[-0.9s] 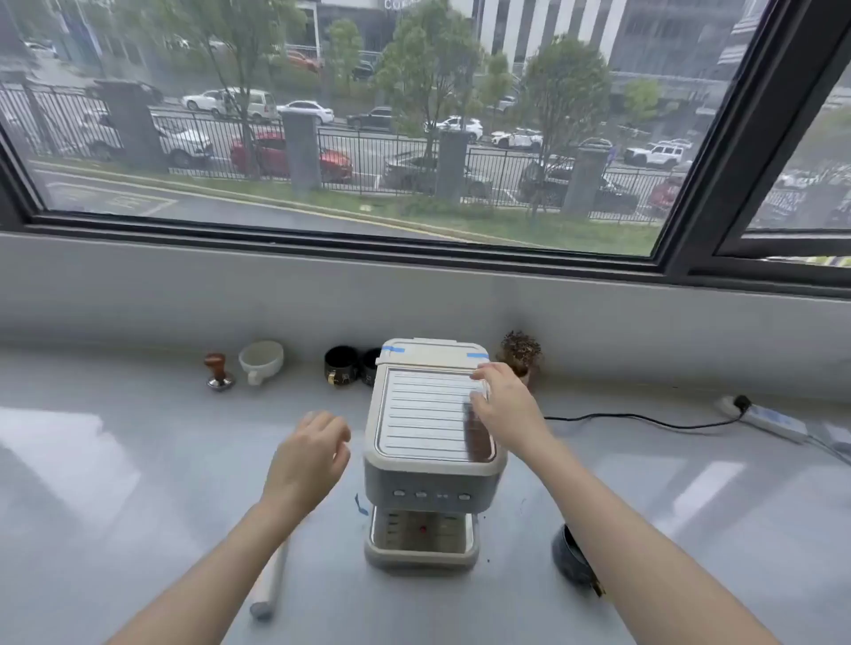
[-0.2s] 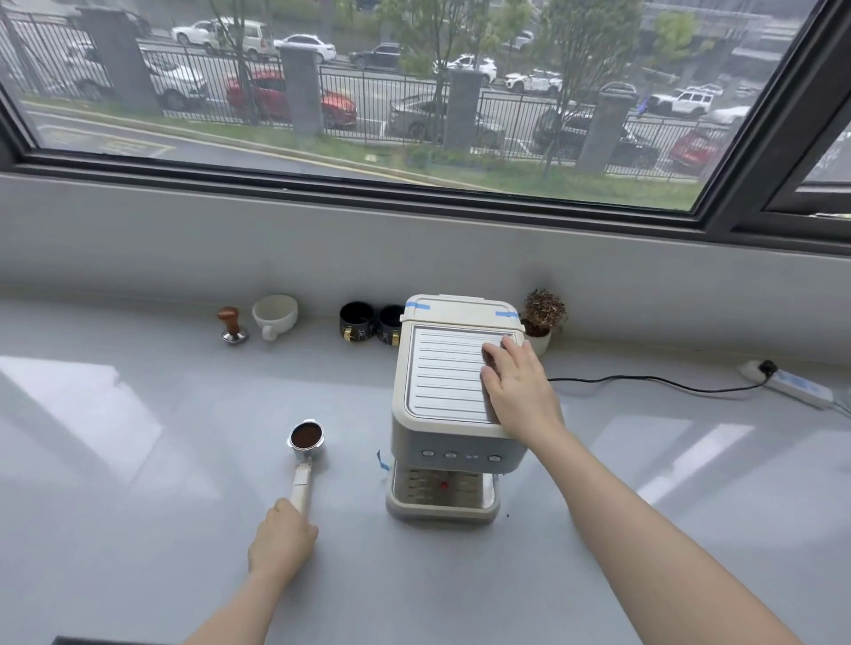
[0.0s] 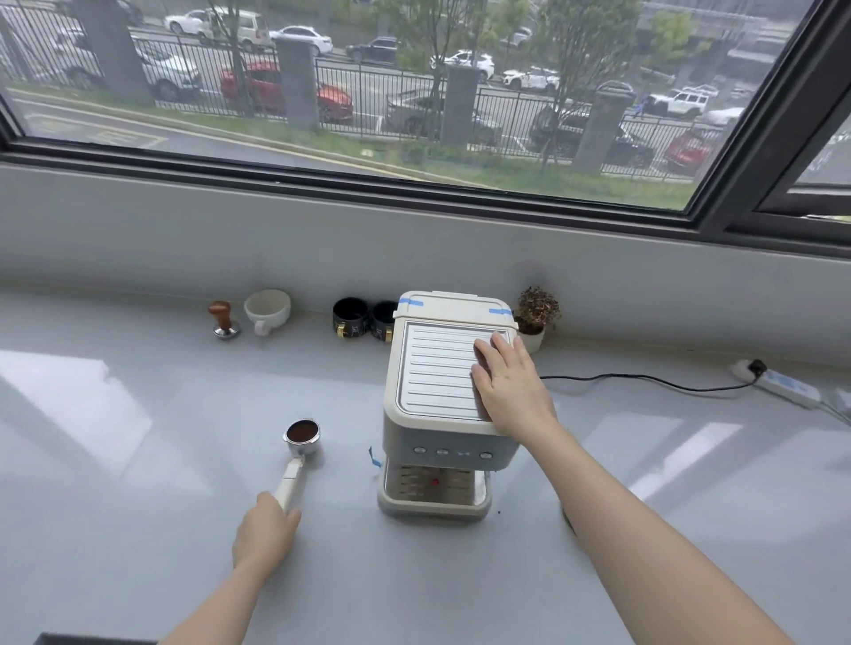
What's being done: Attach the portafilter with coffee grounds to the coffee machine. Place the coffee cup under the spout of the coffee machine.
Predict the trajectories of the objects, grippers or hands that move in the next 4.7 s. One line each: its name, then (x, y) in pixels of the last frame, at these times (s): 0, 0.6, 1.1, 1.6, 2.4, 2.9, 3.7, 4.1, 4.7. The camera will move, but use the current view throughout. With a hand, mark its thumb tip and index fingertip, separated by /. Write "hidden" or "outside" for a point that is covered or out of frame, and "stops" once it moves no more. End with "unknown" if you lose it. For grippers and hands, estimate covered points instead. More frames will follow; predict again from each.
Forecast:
portafilter with cream handle: (291, 473) (392, 496) (400, 472) (387, 468) (428, 483) (431, 481) (442, 483) (448, 483) (447, 502)
left hand: (286, 515)/(273, 519) (361, 535)/(359, 537) (388, 488)/(386, 493) (373, 481)/(372, 483) (430, 511)/(425, 519) (441, 505)/(428, 517) (452, 509)/(447, 519) (459, 504)/(459, 518) (396, 468)/(401, 469)
right hand: (487, 362)/(485, 345) (481, 363)/(482, 338) (481, 360)/(480, 339) (481, 361)/(480, 338) (482, 360)/(481, 338) (494, 363)/(493, 338) (515, 375)/(498, 354) stops

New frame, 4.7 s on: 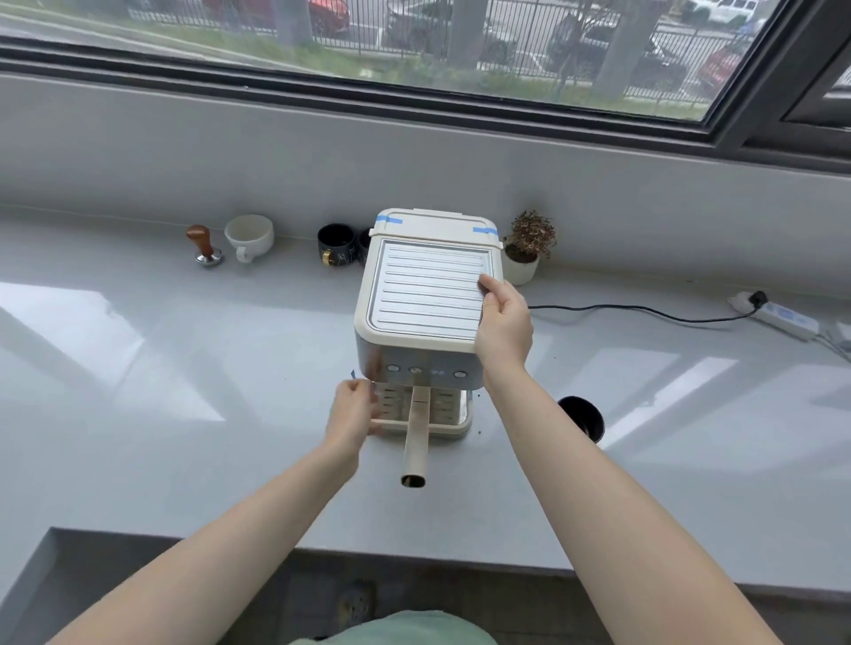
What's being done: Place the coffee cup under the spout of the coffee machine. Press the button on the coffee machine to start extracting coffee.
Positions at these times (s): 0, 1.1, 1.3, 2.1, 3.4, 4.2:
black coffee cup: (581, 420) (574, 427) (549, 417) (421, 402) (413, 398) (413, 398)
left hand: (370, 387)/(376, 388) (374, 314)/(378, 283) stops
right hand: (495, 294)/(478, 276) (580, 447)/(598, 452) (562, 433)/(573, 438) (441, 397)/(438, 396) (430, 375)/(491, 326) (439, 380)/(490, 331)

